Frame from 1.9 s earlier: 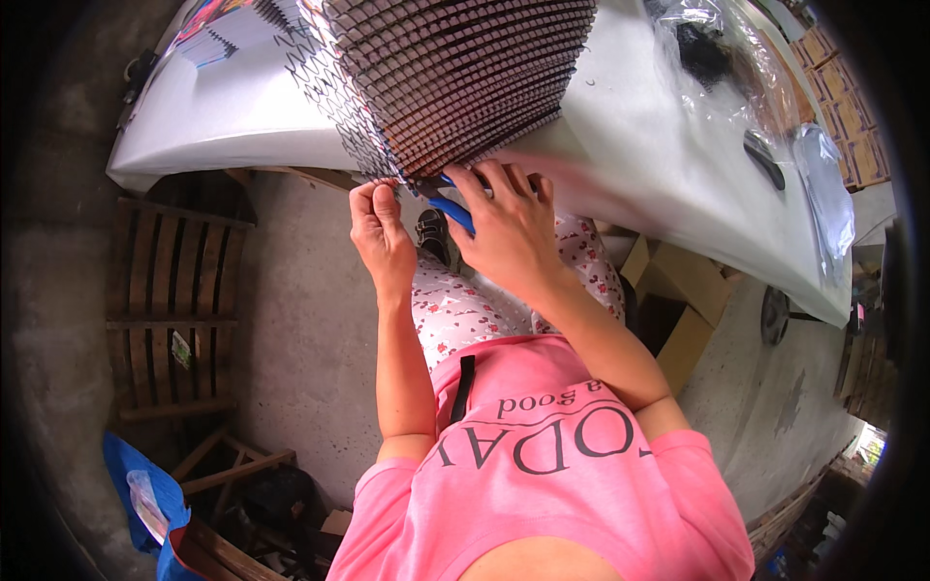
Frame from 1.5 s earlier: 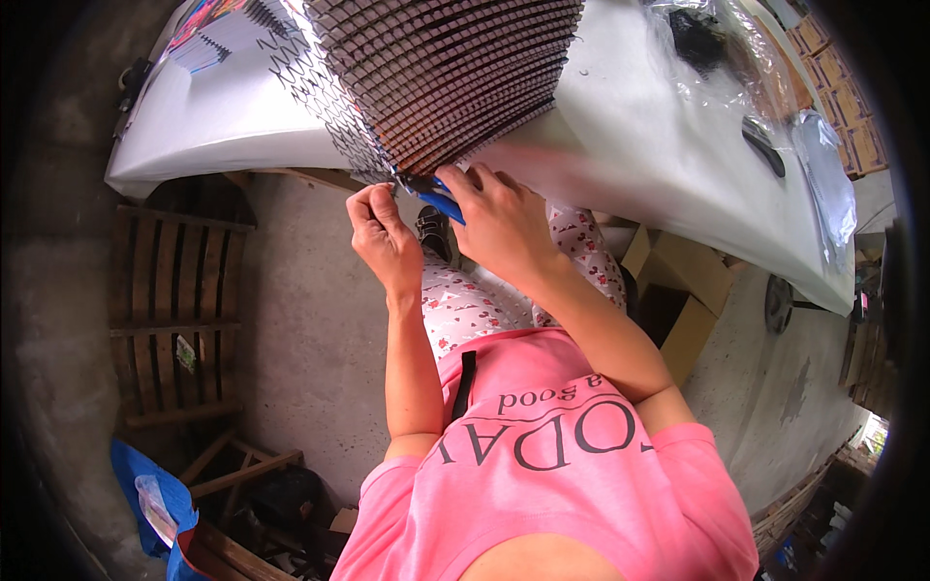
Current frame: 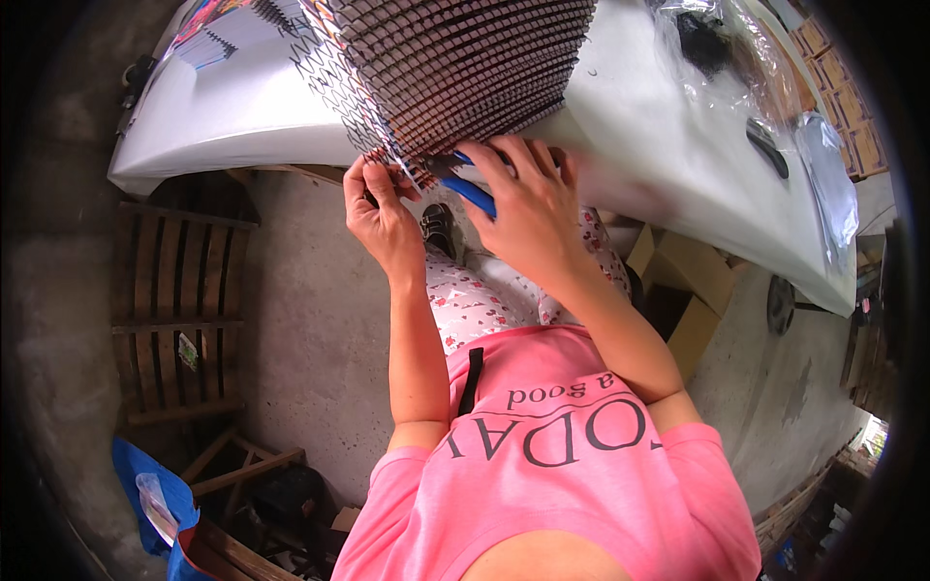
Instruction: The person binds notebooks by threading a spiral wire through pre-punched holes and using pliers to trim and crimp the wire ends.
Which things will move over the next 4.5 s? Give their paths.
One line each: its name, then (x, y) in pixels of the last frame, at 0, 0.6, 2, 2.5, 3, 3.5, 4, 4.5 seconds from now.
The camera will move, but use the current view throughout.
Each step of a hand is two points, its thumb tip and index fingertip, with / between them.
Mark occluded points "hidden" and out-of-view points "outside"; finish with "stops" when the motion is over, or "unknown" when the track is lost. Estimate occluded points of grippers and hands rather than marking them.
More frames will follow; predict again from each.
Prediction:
blue-handled cutting pliers: (458, 177) (421, 109) (466, 174) (440, 162) (457, 161) (441, 161) (439, 152) (454, 155)
bunch of black spiral wire offcuts: (384, 177) (376, 190) (369, 208) (365, 168) (358, 183) (361, 185) (374, 183) (346, 174)
left hand: (375, 164)/(386, 158) (392, 168)/(390, 156) (347, 187)/(364, 173) (374, 157)/(369, 143) (372, 158)/(370, 145) (369, 165)/(368, 151) (342, 160)/(361, 140) (364, 138)/(361, 130)
right hand: (475, 196)/(471, 149) (424, 137)/(429, 85) (474, 191)/(474, 154) (456, 181)/(458, 141) (469, 181)/(470, 142) (459, 182)/(456, 151) (452, 169)/(455, 130) (466, 175)/(467, 139)

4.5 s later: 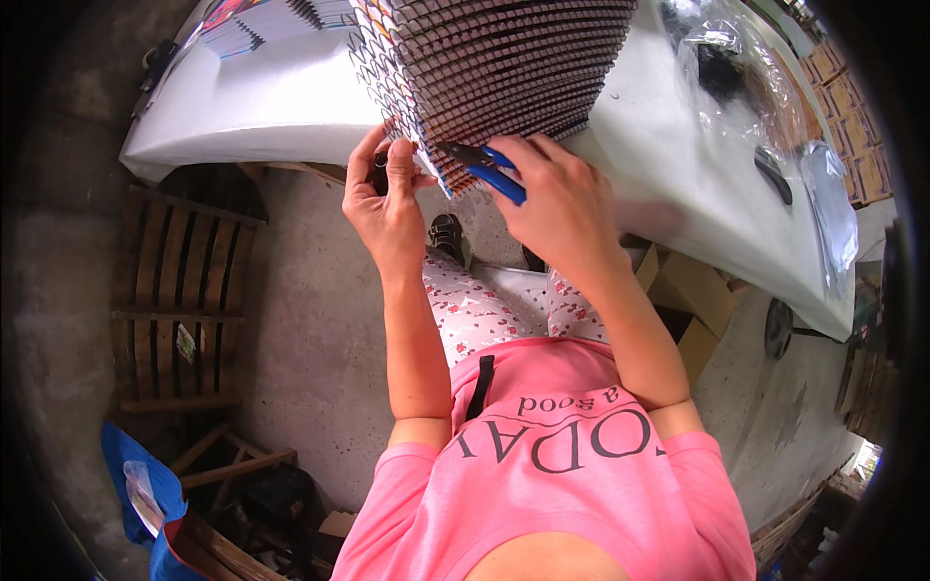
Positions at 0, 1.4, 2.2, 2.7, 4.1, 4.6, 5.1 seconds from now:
blue-handled cutting pliers: (487, 164) (469, 148) (476, 141) (470, 128) (613, 179) (736, 324) (664, 238)
bunch of black spiral wire offcuts: (379, 173) (376, 158) (403, 161) (373, 142) (463, 209) hidden hidden
left hand: (402, 139)/(397, 132) (391, 126)/(393, 118) (372, 141)/(385, 123) (378, 113)/(384, 100) (444, 167)/(465, 151) (712, 53)/(726, 63) (529, 186)/(501, 132)
right hand: (496, 185)/(500, 150) (485, 176)/(484, 137) (489, 173)/(485, 123) (481, 155)/(488, 105) (598, 207)/(607, 145) (744, 323)/(737, 294) (651, 263)/(654, 218)

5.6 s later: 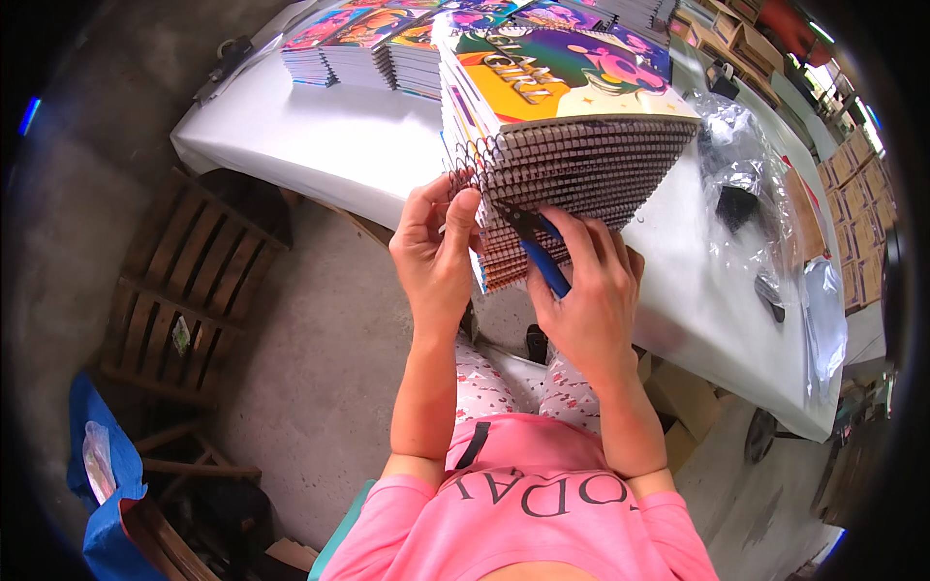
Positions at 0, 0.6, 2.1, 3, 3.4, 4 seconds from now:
blue-handled cutting pliers: (535, 240) (528, 233) (531, 220) (546, 215) (542, 201) (569, 198)
bunch of black spiral wire offcuts: hidden (457, 179) (437, 246) (446, 196) (451, 174) (437, 197)
left hand: (472, 188)/(466, 175) (464, 181)/(468, 174) (446, 211)/(430, 189) (469, 148)/(462, 159) (474, 156)/(463, 156) (417, 168)/(444, 149)
right hand: (540, 273)/(550, 214) (536, 262)/(545, 220) (530, 245)/(549, 200) (553, 244)/(562, 190) (541, 226)/(564, 174) (565, 220)/(588, 165)

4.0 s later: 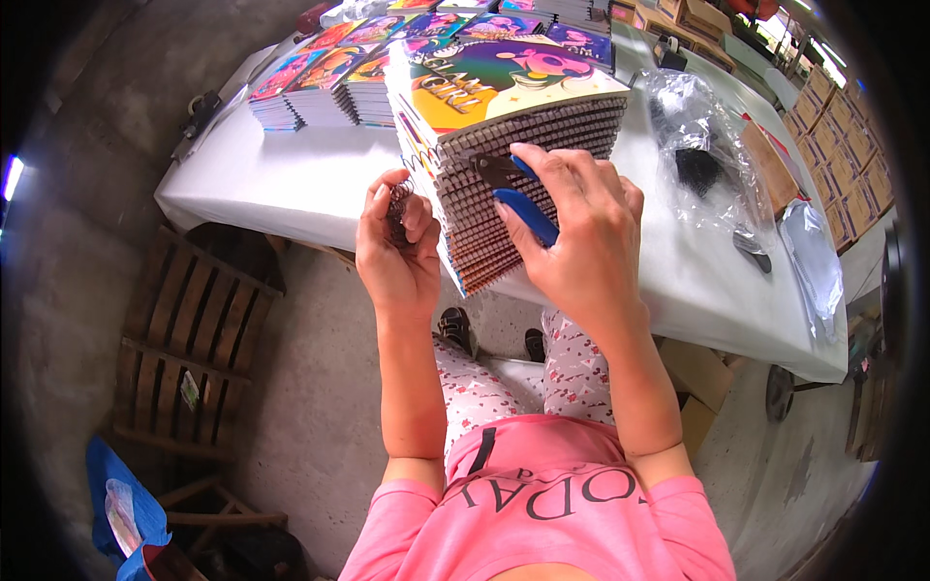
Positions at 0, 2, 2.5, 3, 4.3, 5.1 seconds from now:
blue-handled cutting pliers: (513, 189) (661, 357) (498, 310) (490, 312) (496, 316) (491, 310)
left hand: (376, 190)/(398, 168) (608, 372)/(619, 377) (437, 288)/(455, 291) (448, 288)/(454, 292) (445, 289)/(451, 289) (440, 280)/(451, 286)
right hand: (515, 209)/(524, 155) (649, 373)/(663, 336) (497, 332)/(490, 302) (494, 328)/(485, 298) (492, 328)/(497, 292) (492, 322)/(495, 290)

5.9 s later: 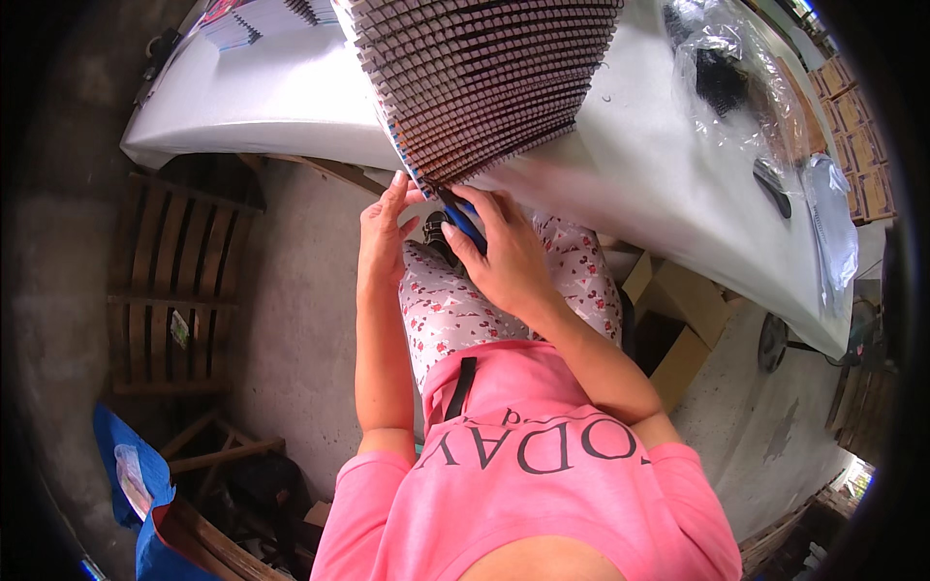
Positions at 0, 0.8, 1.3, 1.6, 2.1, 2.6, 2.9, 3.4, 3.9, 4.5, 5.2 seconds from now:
blue-handled cutting pliers: (461, 215) (459, 214) (446, 217) (449, 192) (441, 191) (440, 190) (442, 207) (442, 182) (445, 177) (445, 171) (447, 163)
left hand: (399, 176)/(420, 193) (389, 170)/(414, 195) (395, 170)/(410, 169) (381, 152)/(390, 158) (386, 151)/(393, 157) (379, 143)/(381, 143) (382, 143)/(381, 143) (381, 141)/(380, 134) (375, 132)/(368, 123) (371, 122)/(361, 111) (368, 114)/(358, 99)
right hand: (456, 229)/(460, 191) (447, 221)/(457, 183) (432, 217)/(430, 186) (446, 208)/(455, 162) (436, 207)/(436, 178) (439, 201)/(445, 158) (430, 212)/(428, 183) (436, 197)/(442, 154) (438, 190)/(450, 140) (433, 190)/(450, 142) (436, 180)/(455, 126)

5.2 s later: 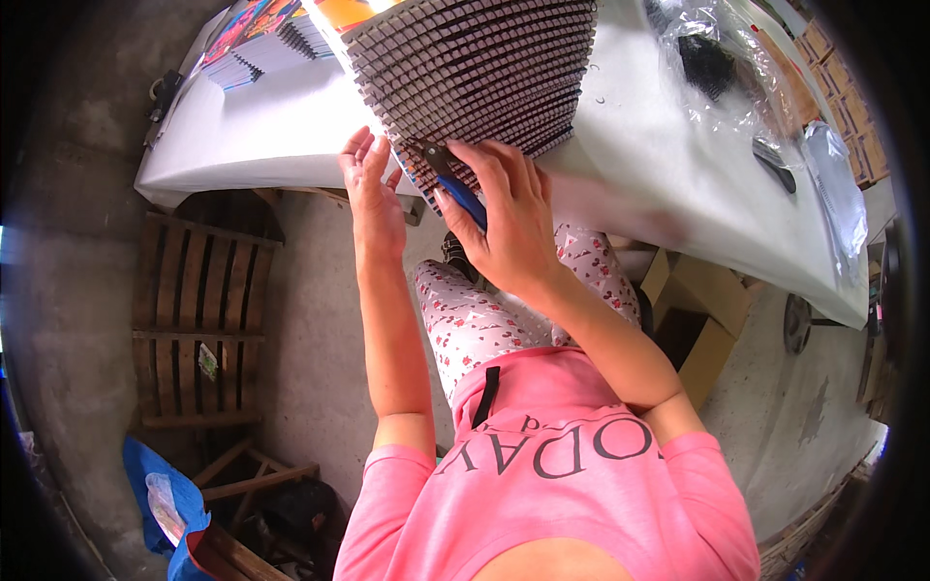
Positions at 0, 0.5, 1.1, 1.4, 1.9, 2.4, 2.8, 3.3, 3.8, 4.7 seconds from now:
blue-handled cutting pliers: (455, 183) (446, 212) (451, 180) (453, 177) (430, 169) (448, 165) (440, 159) (451, 170) (440, 141) (443, 148)
left hand: (376, 143)/(365, 129) (381, 141)/(373, 128) (378, 133)/(365, 120) (370, 129)/(356, 117) (374, 128)/(362, 115) (368, 116)/(355, 109) (377, 117)/(356, 106) (361, 112)/(353, 102) (363, 98)/(353, 91) (358, 90)/(339, 87)
right hand: (446, 201)/(458, 147) (441, 201)/(437, 178) (435, 191)/(435, 164) (444, 192)/(455, 144) (421, 186)/(428, 171) (443, 184)/(459, 125) (439, 177)/(450, 119) (437, 182)/(447, 147) (445, 163)/(443, 116) (438, 163)/(446, 118)

